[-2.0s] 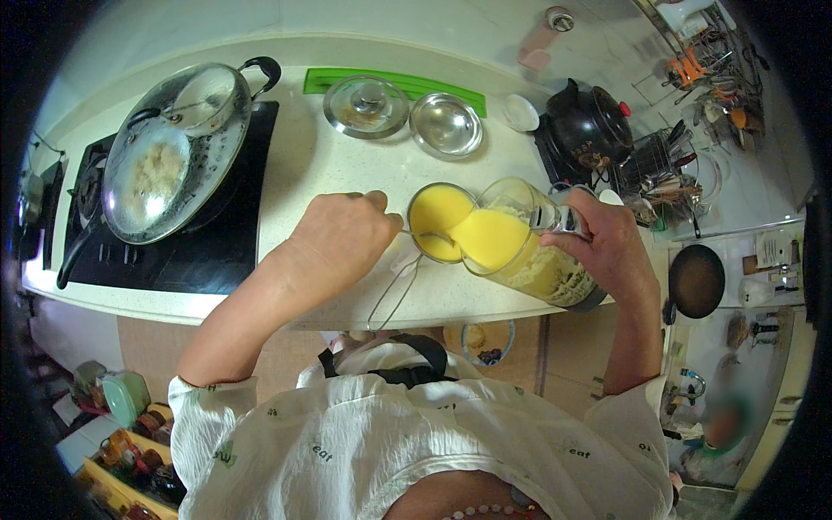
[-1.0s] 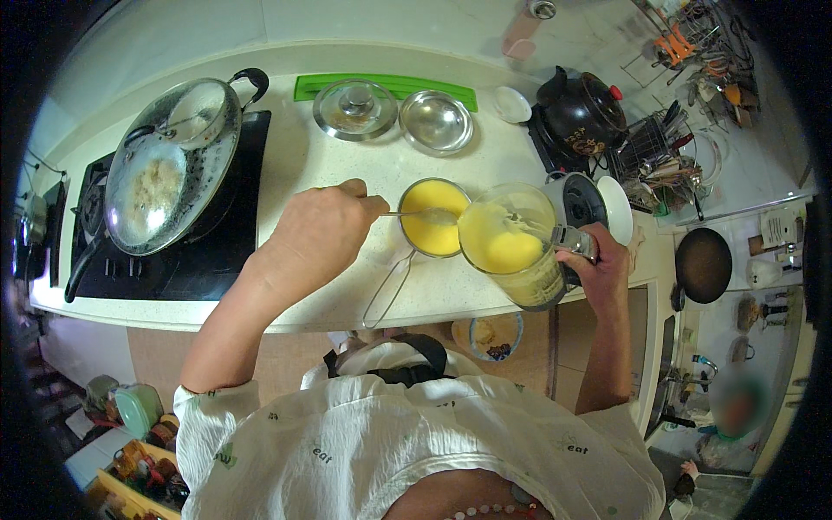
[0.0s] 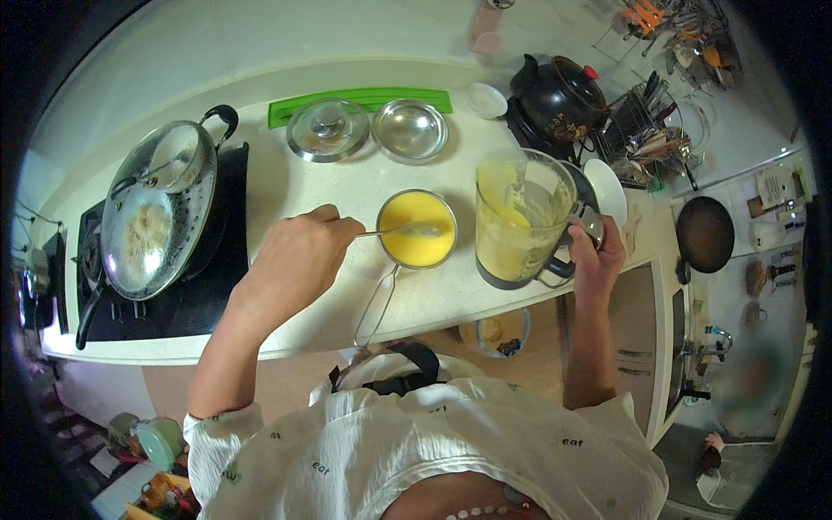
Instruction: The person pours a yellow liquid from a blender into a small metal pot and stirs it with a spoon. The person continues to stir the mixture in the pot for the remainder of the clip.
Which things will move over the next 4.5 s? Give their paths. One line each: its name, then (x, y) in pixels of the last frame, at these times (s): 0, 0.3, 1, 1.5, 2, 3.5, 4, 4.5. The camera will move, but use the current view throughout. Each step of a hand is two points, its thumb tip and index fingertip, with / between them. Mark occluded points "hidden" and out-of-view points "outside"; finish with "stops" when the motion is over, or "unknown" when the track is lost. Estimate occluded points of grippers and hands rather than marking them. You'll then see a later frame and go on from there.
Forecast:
clear blender jug: (521, 218) (507, 196) (489, 168) stops
metal spoon: (382, 231) (378, 228) (379, 234) (385, 240) hidden (461, 251) (469, 228) (471, 253)
left hand: (342, 240)/(352, 233) (341, 241)/(350, 232) (344, 249)/(352, 240) (359, 253)/(364, 243) (378, 249)/(390, 229) (389, 298)/(400, 311) stops
right hand: (571, 227)/(582, 219) (550, 218)/(555, 218) (527, 194)/(533, 196) (530, 225)/(568, 208) (391, 252)/(390, 224) (482, 259)/(476, 251) (492, 241)/(487, 232) (493, 265)/(488, 253)

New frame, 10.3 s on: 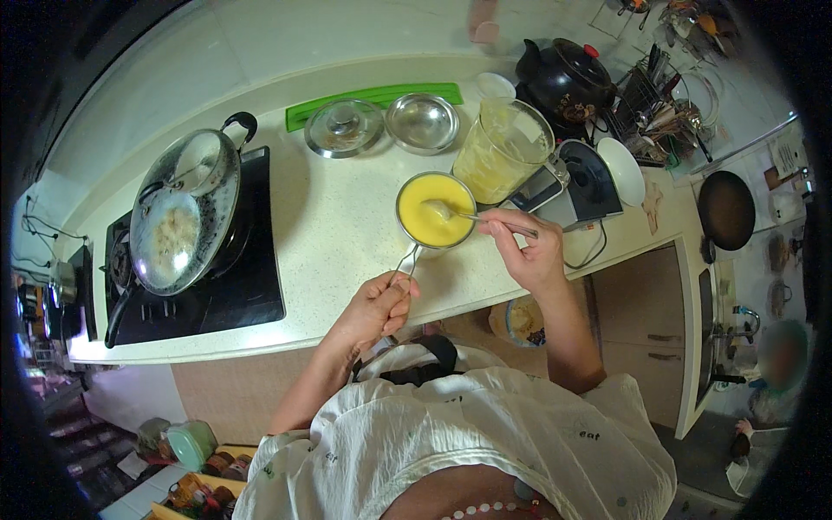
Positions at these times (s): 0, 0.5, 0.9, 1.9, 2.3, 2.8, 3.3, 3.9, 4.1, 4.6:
metal spoon: (478, 220) (482, 221) (479, 214) (486, 216) (485, 202) (487, 223) (481, 236) (479, 206) (471, 207) (486, 234)
right hand: (496, 224)/(490, 215) (497, 224)/(492, 216) (495, 219)/(489, 213) (500, 220)/(494, 212) (513, 212)/(504, 204) (505, 230)/(501, 221) (503, 245)/(497, 237) (503, 222)/(496, 210) (492, 224)/(485, 212) (512, 247)/(503, 238)

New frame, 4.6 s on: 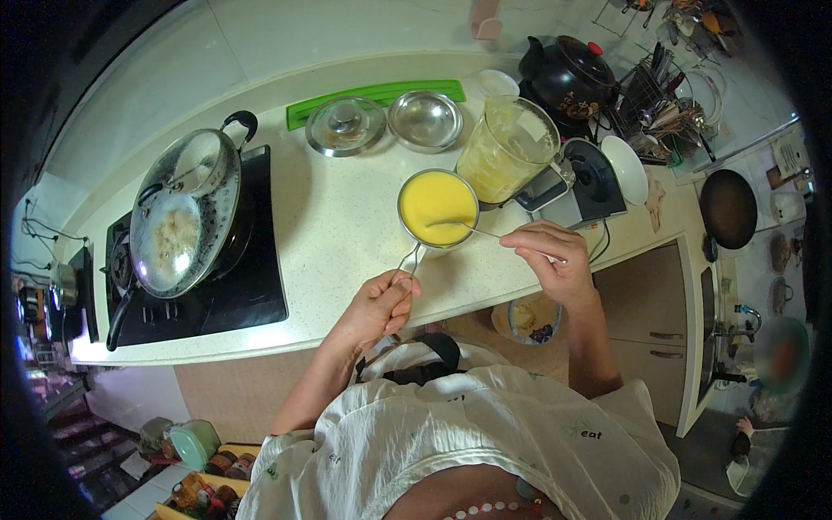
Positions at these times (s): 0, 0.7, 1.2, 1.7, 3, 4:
metal spoon: (491, 235) (492, 205) (492, 235) (477, 245) (491, 237) (481, 236)
right hand: (518, 248)/(509, 239) (518, 216)/(510, 205) (507, 243)/(505, 232) (499, 253)/(492, 241) (518, 247)/(510, 240) (506, 250)/(499, 239)

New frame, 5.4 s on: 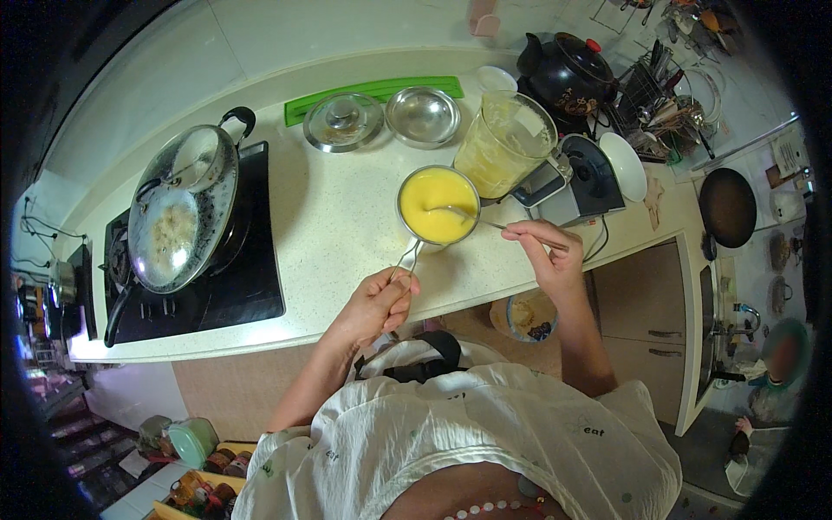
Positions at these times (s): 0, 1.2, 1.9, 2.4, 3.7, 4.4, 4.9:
metal spoon: (494, 225) (489, 218) (489, 214) (488, 212) (492, 209) (485, 225) (487, 198)
right hand: (520, 236)/(514, 228) (513, 229)/(506, 220) (517, 230)/(508, 222) (512, 226)/(506, 217) (518, 224)/(510, 214) (509, 239)/(503, 231) (514, 215)/(508, 206)

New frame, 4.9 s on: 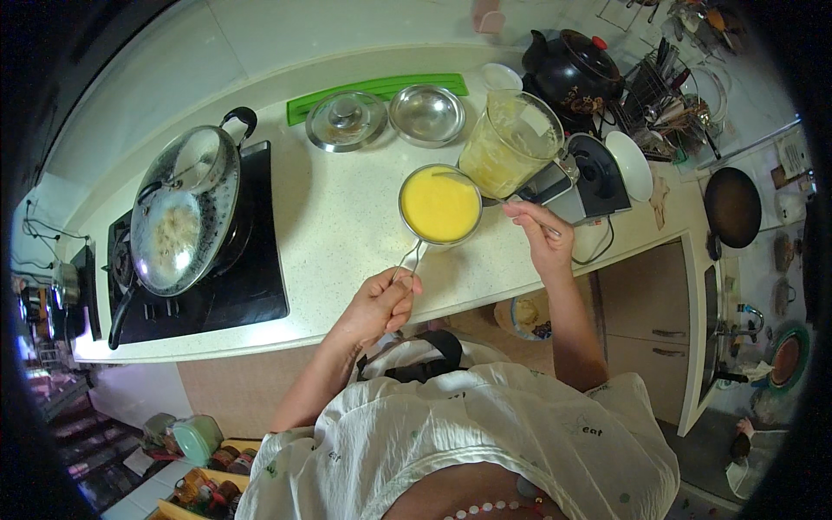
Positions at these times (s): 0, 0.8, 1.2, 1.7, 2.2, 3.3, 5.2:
metal spoon: (493, 199) (491, 224) (489, 200) (494, 233) (496, 204) (484, 216) (496, 219)
right hand: (520, 216)/(514, 207) (516, 239)/(509, 230) (515, 215)/(508, 207) (521, 245)/(514, 238) (522, 222)/(516, 214) (510, 233)/(501, 222) (510, 226)/(506, 217)

